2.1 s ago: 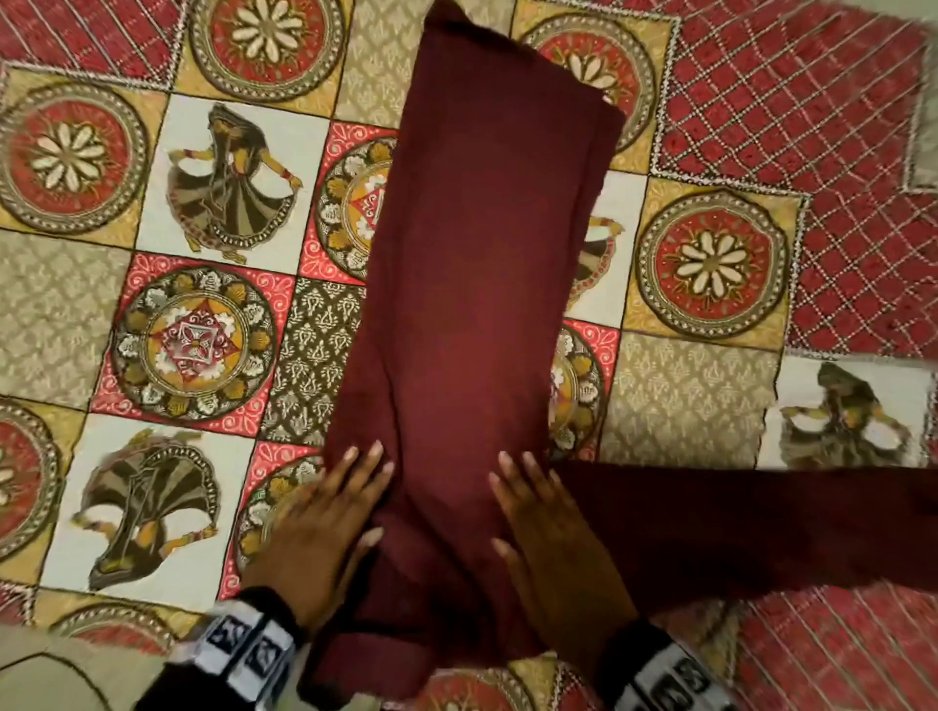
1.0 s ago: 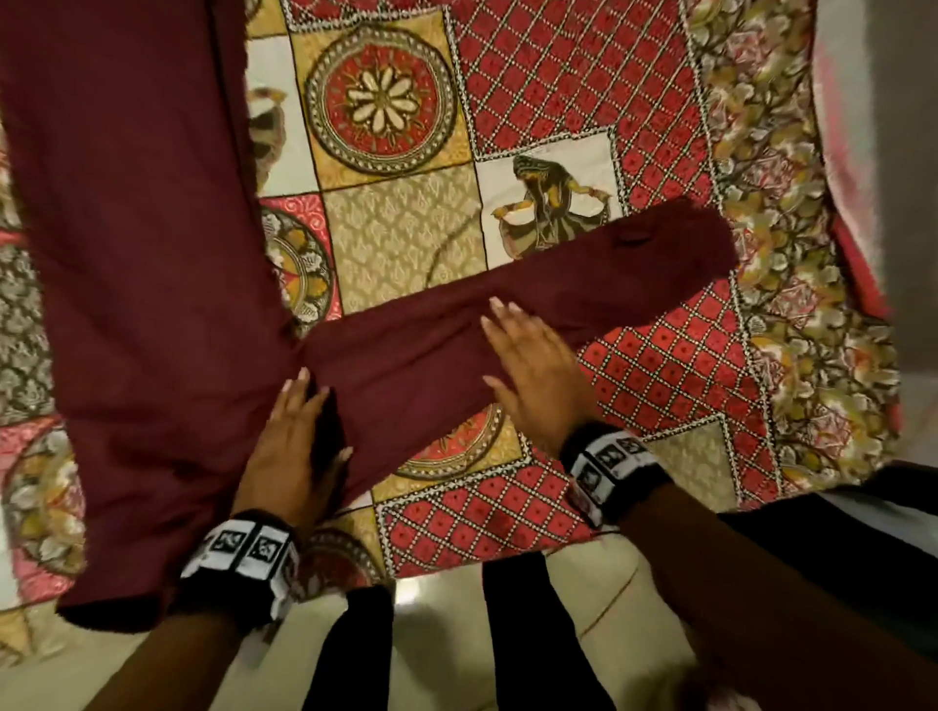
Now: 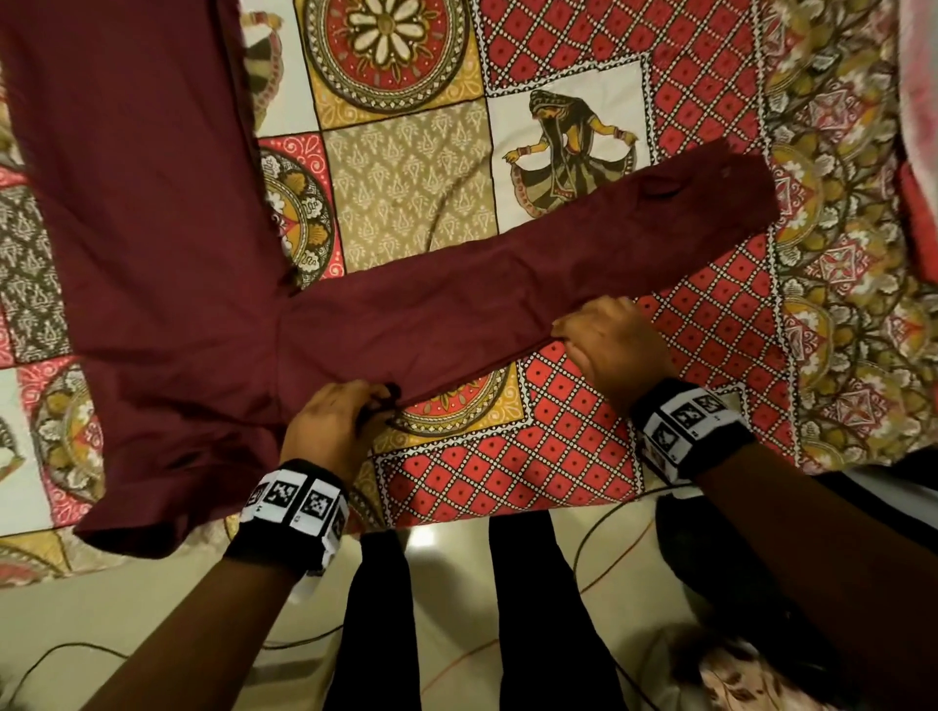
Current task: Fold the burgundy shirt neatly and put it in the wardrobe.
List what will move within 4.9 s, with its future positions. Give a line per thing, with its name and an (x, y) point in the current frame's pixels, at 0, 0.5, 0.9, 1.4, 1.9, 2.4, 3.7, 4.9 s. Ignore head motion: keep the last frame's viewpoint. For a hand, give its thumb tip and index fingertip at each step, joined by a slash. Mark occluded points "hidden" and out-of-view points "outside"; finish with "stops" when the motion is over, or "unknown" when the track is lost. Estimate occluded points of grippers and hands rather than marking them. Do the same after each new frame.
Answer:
burgundy shirt: (242, 323) (249, 324) (249, 324) (249, 324) (271, 322) (250, 308) (210, 211) (223, 231)
left hand: (387, 417)/(383, 397) (416, 363)/(369, 299) (426, 378)/(363, 289) (572, 309)/(554, 233) (635, 327)/(577, 242) (612, 185)/(624, 139) (205, 332)/(175, 357) (192, 272)/(139, 172)
right hand: (568, 339)/(558, 331) (431, 348)/(422, 291) (595, 290)/(626, 200) (747, 215)/(775, 210) (741, 176)/(774, 149) (722, 122)/outside outside (193, 136)/(218, 111)

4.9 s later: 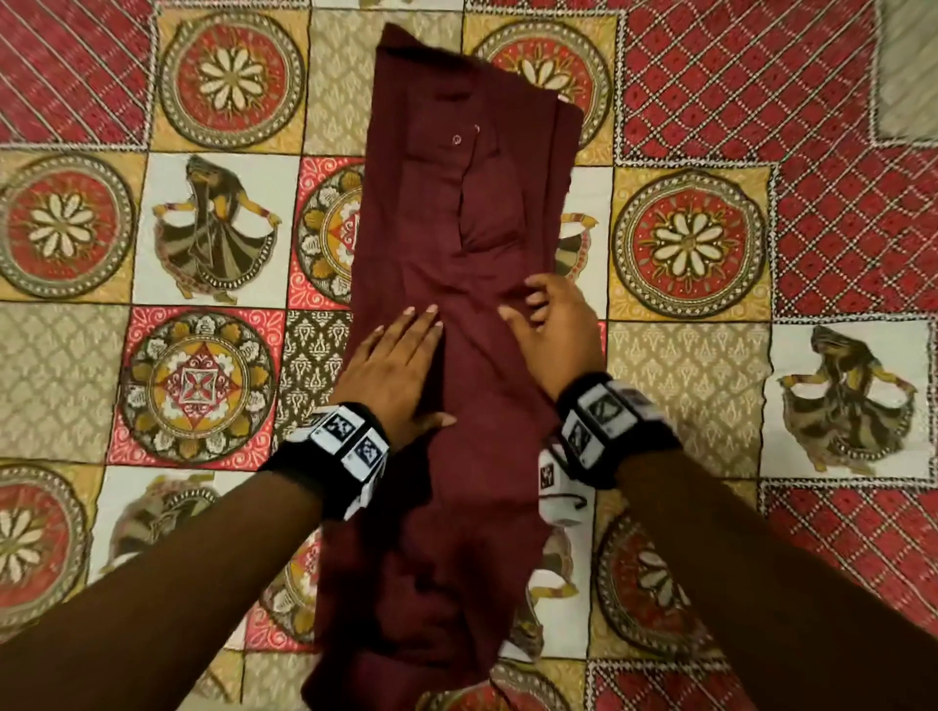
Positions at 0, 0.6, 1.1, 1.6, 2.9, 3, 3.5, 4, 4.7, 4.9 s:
burgundy shirt: (457, 367) (455, 362) (455, 362) (455, 362) (461, 468) (462, 511) (438, 595) (471, 410) stops
left hand: (458, 423)/(437, 323) (466, 377)/(443, 294) (450, 280)/(459, 221) (471, 379)/(511, 254) outside/(366, 662) outside outside (373, 272)/(377, 275) (426, 435)/(408, 359) (406, 431)/(375, 351)
right hand: (504, 309)/(524, 288) (481, 314)/(473, 297) (435, 448)/(490, 376) (419, 521)/(520, 448) outside/(460, 663) outside outside (523, 316)/(534, 295) (459, 442)/(528, 385) (520, 437)/(601, 396)

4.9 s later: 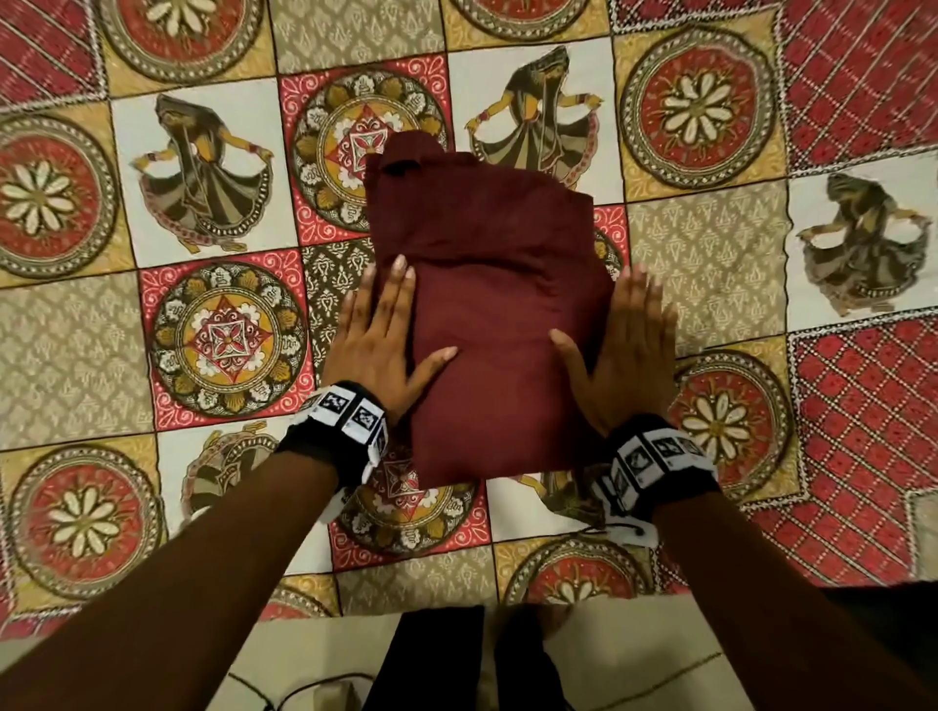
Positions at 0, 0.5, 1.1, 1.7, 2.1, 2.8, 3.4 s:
burgundy shirt: (498, 315) (498, 315) (498, 315) (522, 513) (511, 389) (523, 412) (523, 412)
left hand: (447, 345)/(401, 273) (483, 423)/(450, 353) (433, 468)/(449, 404) (446, 589)/(442, 569) (410, 344)/(389, 329) (478, 402)/(466, 349) (469, 422)/(419, 373)
right hand: (560, 330)/(632, 276) (535, 422)/(576, 355) (568, 456)/(558, 408) (662, 570)/(650, 540) (592, 330)/(595, 314) (496, 408)/(501, 356) (533, 420)/(593, 350)

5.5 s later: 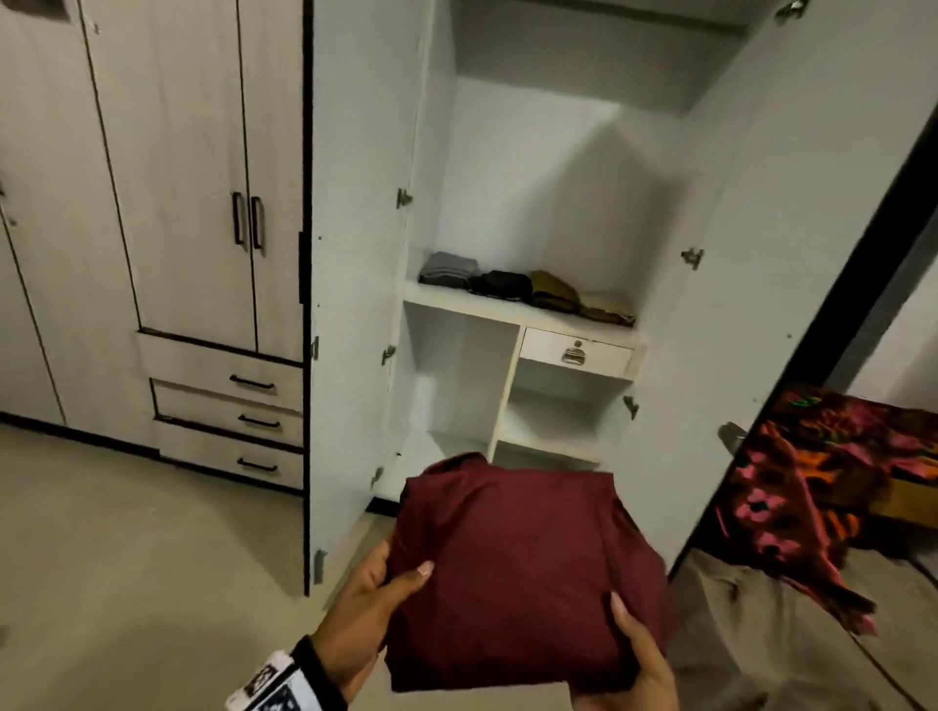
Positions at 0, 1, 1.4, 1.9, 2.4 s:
burgundy shirt: (520, 575) (540, 345) (576, 312) (612, 293) (609, 303)
left hand: (448, 593)/(434, 524) (503, 338)/(505, 329) (552, 300)/(556, 292) (613, 267)/(614, 265) (616, 284)/(616, 278)
right hand: (601, 577)/(595, 560) (571, 342)/(580, 337) (595, 314)/(606, 323) (608, 292)/(616, 299) (609, 298)/(612, 305)

